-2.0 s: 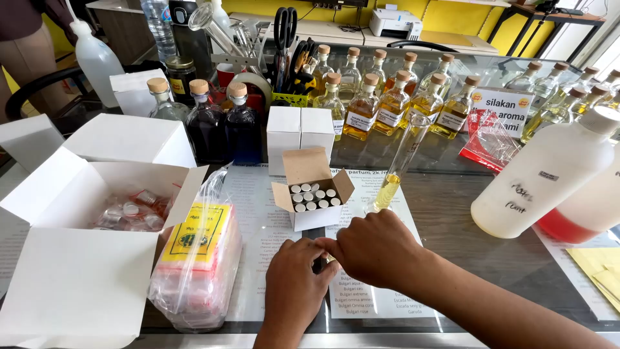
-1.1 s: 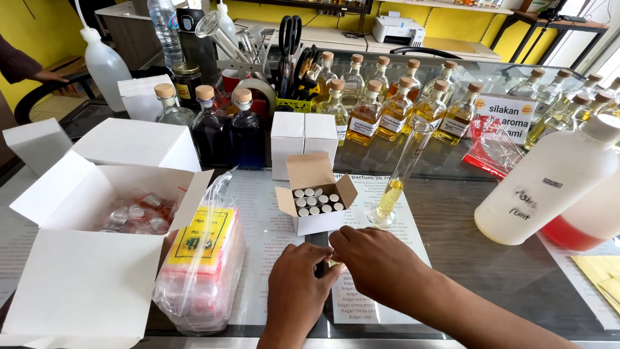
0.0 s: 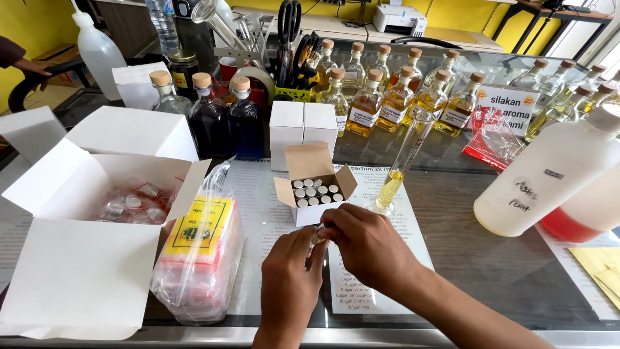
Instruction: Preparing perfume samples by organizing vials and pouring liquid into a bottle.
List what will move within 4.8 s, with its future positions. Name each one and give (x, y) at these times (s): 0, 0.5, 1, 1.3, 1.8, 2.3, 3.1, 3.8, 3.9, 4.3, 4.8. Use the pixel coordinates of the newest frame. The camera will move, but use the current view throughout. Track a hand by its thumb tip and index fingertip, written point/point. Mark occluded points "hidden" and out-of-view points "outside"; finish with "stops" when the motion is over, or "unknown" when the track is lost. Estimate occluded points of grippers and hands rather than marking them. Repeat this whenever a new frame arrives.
small capped glass vial: (316, 239) (301, 234) (302, 231) (304, 239) (318, 198) (320, 177) hidden hidden hidden hidden hidden
left hand: (324, 241)/(317, 233) (312, 237)/(306, 238) (310, 237)/(306, 229) (316, 240)/(313, 229) (313, 231)/(287, 204) (307, 227)/(278, 202) (309, 225)/(277, 202) (313, 228)/(302, 216) (306, 230)/(299, 219) (304, 233)/(299, 219) (302, 239)/(298, 226)
right hand: (325, 227)/(325, 225) (311, 203)/(317, 188) (315, 203)/(314, 194) (317, 234)/(305, 228) (325, 195)/(326, 185) (324, 164)/(326, 163) (317, 187)/(323, 189) (305, 216)/(320, 219) (286, 202)/(308, 209) (300, 189)/(315, 199) (328, 186)/(340, 191)

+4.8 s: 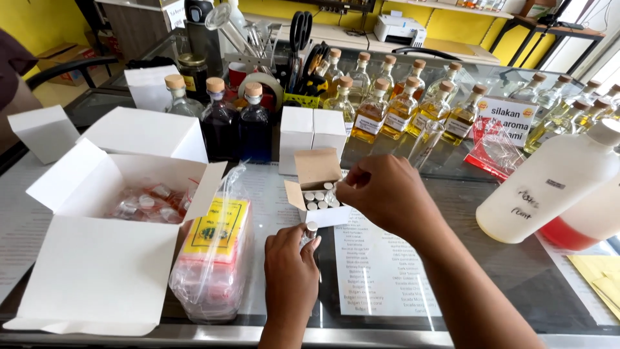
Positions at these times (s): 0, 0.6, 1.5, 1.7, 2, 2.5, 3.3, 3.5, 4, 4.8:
small clear glass vial: (308, 236) (324, 242) stops
small clear glass vial: (331, 196) (339, 247) (338, 269) (341, 267) (341, 265) (344, 259) (348, 262) (349, 259) (351, 259) (355, 263)
small silver vial cap: (311, 228) (325, 236) stops
left hand: (312, 241)/(309, 229) (354, 261)/(321, 257) (354, 267)/(345, 258) (355, 267)/(341, 266) (356, 268)/(338, 274) (355, 266)/(331, 277) (360, 267)/(347, 257) (355, 265)/(344, 257) (350, 262)/(343, 261) (362, 267)/(349, 268)
right hand: (343, 190)/(354, 195) (351, 240)/(358, 243) (345, 251)/(353, 243) (358, 257)/(347, 252) (351, 250)/(348, 246) (359, 261)/(364, 254) (356, 247)/(371, 267) (358, 245)/(370, 265) (359, 244)/(365, 264) (363, 248)/(375, 263)

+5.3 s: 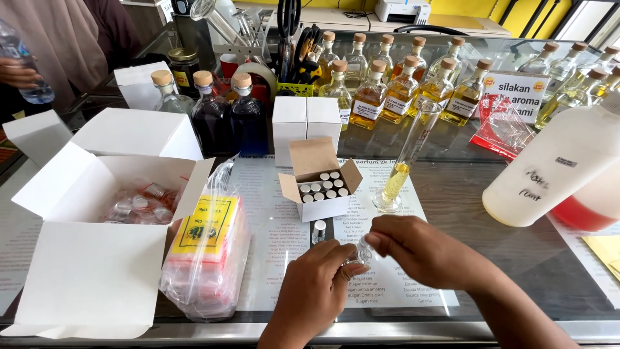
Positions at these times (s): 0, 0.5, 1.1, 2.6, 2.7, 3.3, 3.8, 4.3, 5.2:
small silver vial cap: (320, 227) (320, 227) (320, 227) hidden hidden hidden hidden (379, 230) hidden
clear plastic roller plug: (364, 246) (376, 230) (380, 229) hidden hidden hidden hidden hidden hidden
left hand: (364, 264)/(355, 255) (358, 260)/(349, 247) (352, 262)/(342, 247) (330, 245)/(328, 235) (328, 239)/(322, 229) (322, 238)/(323, 229) (316, 234)/(313, 223) (315, 236)/(313, 221) (316, 238)/(319, 226)
right hand: (369, 236)/(389, 254) (372, 237)/(373, 228) (377, 234)/(377, 227) (317, 227)/(349, 225) (317, 221)/(345, 226) (317, 218)/(334, 232) (366, 222)/(368, 215) (381, 245)/(380, 234) (321, 215)/(339, 236)

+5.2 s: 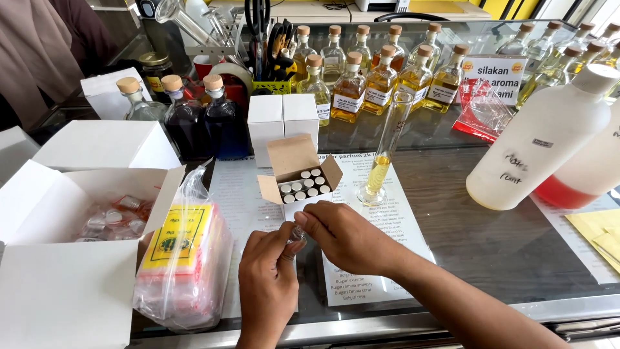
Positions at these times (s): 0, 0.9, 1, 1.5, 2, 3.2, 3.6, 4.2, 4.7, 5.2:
glass graduated cylinder: (387, 148) (387, 148) (387, 148) (387, 148) (387, 148) (387, 147) (387, 147) (383, 167) (362, 188) (356, 197)
small clear glass vial: (295, 236) (291, 235) (295, 237) (304, 240) (304, 240) (311, 243) (319, 244) (314, 236) stops
small clear glass vial: (330, 252) (330, 252) (330, 252) (330, 252) (330, 252) (330, 252) (330, 252) (324, 235) (319, 238) (316, 237)
clear plastic roller plug: (298, 230) (366, 213) (374, 212) (376, 215) hidden hidden hidden hidden hidden hidden
left hand: (296, 240)/(299, 228) (301, 238)/(293, 228) (304, 242)/(298, 231) (299, 253)/(295, 225) (335, 262)/(313, 277) (330, 262)/(320, 235) (340, 263)/(332, 239) (332, 244)/(321, 232) (327, 247)/(317, 241) (328, 245)/(313, 251)
right hand: (298, 216)/(319, 236) (362, 219)/(357, 214) (375, 218)/(368, 212) (384, 213)/(377, 211) (362, 226)/(363, 221) (371, 174)/(385, 150) (368, 175)/(389, 157) (379, 182)/(388, 158) (373, 190)/(369, 174) (368, 192)/(363, 182)

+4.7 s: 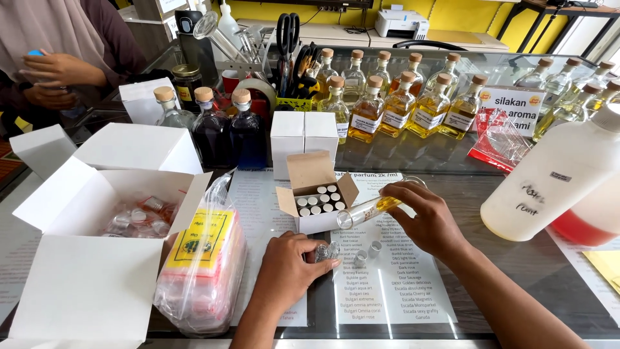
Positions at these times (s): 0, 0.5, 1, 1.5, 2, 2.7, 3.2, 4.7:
glass graduated cylinder: (378, 206) (372, 214) stops

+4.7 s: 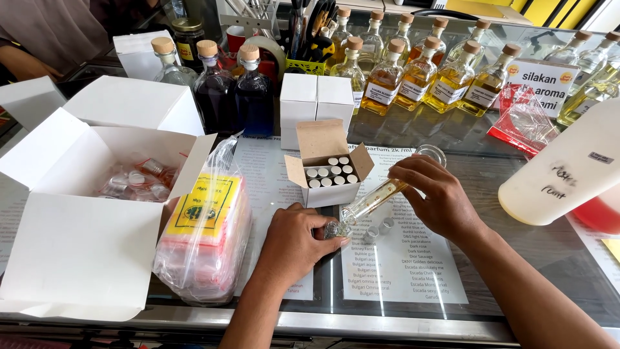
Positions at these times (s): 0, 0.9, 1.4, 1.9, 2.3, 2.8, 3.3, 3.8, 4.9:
glass graduated cylinder: (386, 191) (385, 191) (386, 191) (386, 192) (386, 191) (386, 191) (416, 161) (431, 144) (412, 151)
small clear glass vial: (331, 229) (331, 229) (331, 229) (331, 230) (331, 229) (332, 227) (330, 227) (330, 229) (345, 165)
left hand: (346, 242)/(340, 223) (347, 243)/(340, 221) (342, 242)/(337, 229) (343, 241)/(333, 236) (344, 241)/(337, 229) (349, 239)/(343, 222) (348, 238)/(340, 222) (345, 241)/(339, 223) (350, 173)/(343, 154)
right hand: (398, 182)/(389, 174) (397, 182)/(390, 174) (401, 184)/(385, 173) (400, 184)/(384, 174) (400, 184)/(384, 172) (397, 185)/(390, 176) (410, 174)/(419, 148) (408, 171)/(425, 148) (410, 164)/(419, 138)

